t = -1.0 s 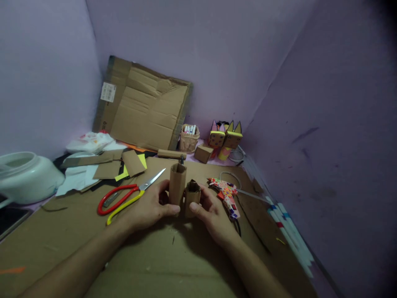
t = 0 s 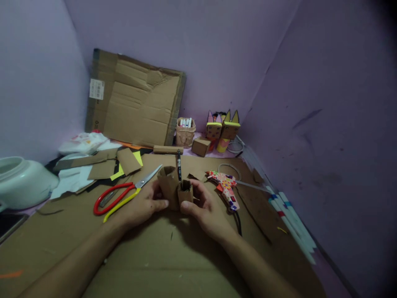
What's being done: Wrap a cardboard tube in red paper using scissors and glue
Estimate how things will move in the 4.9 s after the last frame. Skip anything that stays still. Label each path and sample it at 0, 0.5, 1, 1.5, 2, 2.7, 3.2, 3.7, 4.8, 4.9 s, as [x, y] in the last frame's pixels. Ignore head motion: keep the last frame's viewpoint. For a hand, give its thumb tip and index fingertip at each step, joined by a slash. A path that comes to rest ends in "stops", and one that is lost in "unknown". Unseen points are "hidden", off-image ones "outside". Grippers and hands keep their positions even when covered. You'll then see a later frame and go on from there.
wide brown cardboard tube: [169, 187] [176, 184] [160, 166] [177, 180] [176, 179] [174, 178] [176, 179] [177, 182] [170, 183] [171, 184]
narrow brown cardboard tube: [185, 196] [189, 192] [207, 177] [190, 188] [189, 187] [189, 187] [190, 187] [190, 188] [189, 170] [184, 165]
left hand: [171, 204]/[174, 185] [177, 200]/[181, 183] [169, 180]/[166, 172] [176, 196]/[180, 185] unknown
right hand: [181, 205]/[183, 184] [185, 196]/[187, 180] [202, 182]/[208, 167] [184, 196]/[186, 180] [185, 196]/[182, 180] [186, 196]/[183, 181] [187, 197]/[183, 185] [187, 197]/[182, 183] [184, 175]/[183, 162] [180, 169]/[180, 158]

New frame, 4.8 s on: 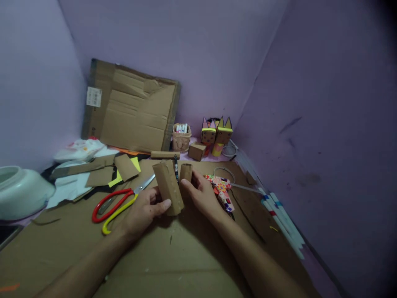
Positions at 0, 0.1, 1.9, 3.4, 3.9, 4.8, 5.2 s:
wide brown cardboard tube: [168, 188] [169, 189] [206, 179] [187, 189] [186, 190] [223, 169] [198, 186]
narrow brown cardboard tube: [185, 175] [181, 170] [156, 179] stops
scissors with red and yellow handles: [127, 199] [127, 199] [149, 214] hidden hidden [159, 211] [159, 211]
left hand: [175, 200]/[176, 194] [175, 202]/[176, 194] [171, 206]/[170, 208] unknown
right hand: [181, 179]/[180, 167] [178, 174]/[177, 164] [205, 172]/[202, 177] [185, 194]/[188, 200] [184, 194]/[187, 198] [222, 164]/[218, 164] [195, 181]/[194, 174]

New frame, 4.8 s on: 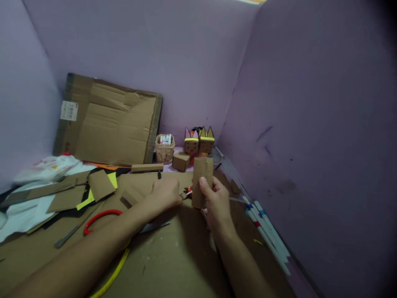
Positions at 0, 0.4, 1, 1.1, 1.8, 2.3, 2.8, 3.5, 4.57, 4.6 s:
wide brown cardboard tube: [202, 182] [175, 203] [163, 215] [164, 217] [167, 218] [165, 219] [165, 218] [165, 219] [166, 223] [166, 223]
short cardboard ring offcut: hidden [159, 170] [157, 186] [159, 189] [166, 200] [168, 202] [168, 201] [167, 204] stops
left hand: [184, 196]/[179, 192] [168, 176]/[160, 175] [161, 186]/[158, 179] [162, 187]/[158, 175] [164, 205]/[169, 190] [159, 211]/[163, 190] [158, 211]/[160, 198] [158, 211]/[157, 201] [162, 208]/[154, 199] [163, 209]/[155, 198]
right hand: [199, 177]/[198, 177] [171, 198]/[172, 189] [161, 215]/[159, 195] [161, 214]/[160, 196] [170, 201]/[164, 201] [173, 208]/[171, 192] [182, 204]/[176, 199] [179, 206]/[177, 205] stops

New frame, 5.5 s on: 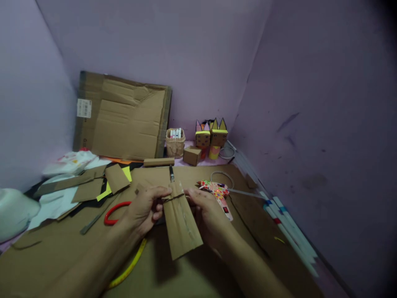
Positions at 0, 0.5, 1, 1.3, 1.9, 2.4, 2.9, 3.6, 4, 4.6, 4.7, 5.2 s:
wide brown cardboard tube: [182, 225] [185, 229] [187, 227] [187, 229] [179, 209] [179, 207] [181, 210] [188, 239] [188, 236] [188, 229] [188, 228] [192, 232]
short cardboard ring offcut: [174, 190] [177, 190] [179, 189] [181, 191] [181, 202] [181, 200] [182, 202] [183, 201] [183, 200] [179, 194] [179, 192] [182, 195]
right hand: [185, 189]/[181, 198] [171, 213]/[170, 198] [173, 214]/[174, 200] [175, 209]/[174, 202] [178, 211]/[179, 197] [181, 204]/[177, 192] [179, 206]/[176, 207] [181, 195]/[184, 205] [181, 198]/[181, 202] [191, 183]/[189, 199] [190, 185]/[188, 198] [183, 198]/[184, 202]

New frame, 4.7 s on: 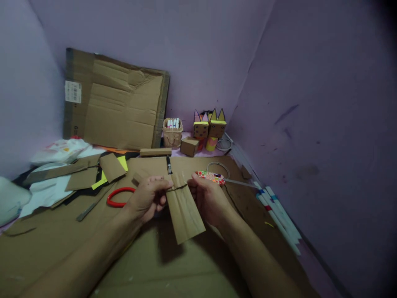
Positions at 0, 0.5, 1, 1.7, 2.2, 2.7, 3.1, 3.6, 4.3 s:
wide brown cardboard tube: [185, 214] [189, 217] [180, 198] [192, 222] [168, 252] [169, 192] [172, 193] [161, 177] [145, 177]
short cardboard ring offcut: [177, 180] [180, 183] [178, 187] [180, 187] [177, 210] [171, 201] [174, 200] [185, 191] [176, 182]
left hand: [176, 184]/[167, 190] [179, 187]/[171, 192] [174, 197]/[174, 201] [184, 188]/[174, 195] [181, 208]/[173, 206] [171, 197]/[169, 200] [167, 198]/[169, 200] [183, 195]/[183, 184] [170, 182]/[168, 177]
right hand: [188, 173]/[186, 186] [181, 185]/[182, 190] [182, 193]/[178, 197] [182, 188]/[185, 195] [176, 205]/[182, 200] [173, 194]/[179, 192] [177, 195]/[180, 196] [188, 192]/[186, 192] [180, 183]/[179, 184]

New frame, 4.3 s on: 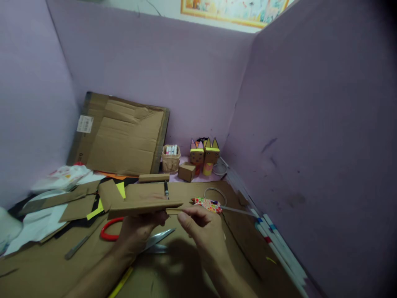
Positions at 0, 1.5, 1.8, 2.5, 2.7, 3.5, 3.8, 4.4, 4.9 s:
wide brown cardboard tube: [145, 207] [153, 197] [165, 197] [175, 193] [173, 195] [176, 204] [176, 203] [176, 204] [175, 195]
short cardboard ring offcut: [174, 213] [175, 212] [171, 225] [176, 225] [175, 226] [177, 226] stops
left hand: [168, 213]/[166, 207] [173, 215]/[169, 220] [176, 229]/[176, 225] [175, 230]/[178, 224] [174, 230]/[174, 226] unknown
right hand: [178, 214]/[177, 214] [182, 211]/[189, 201] [168, 231]/[169, 220] [177, 220]/[180, 218] [176, 221]/[179, 221] stops

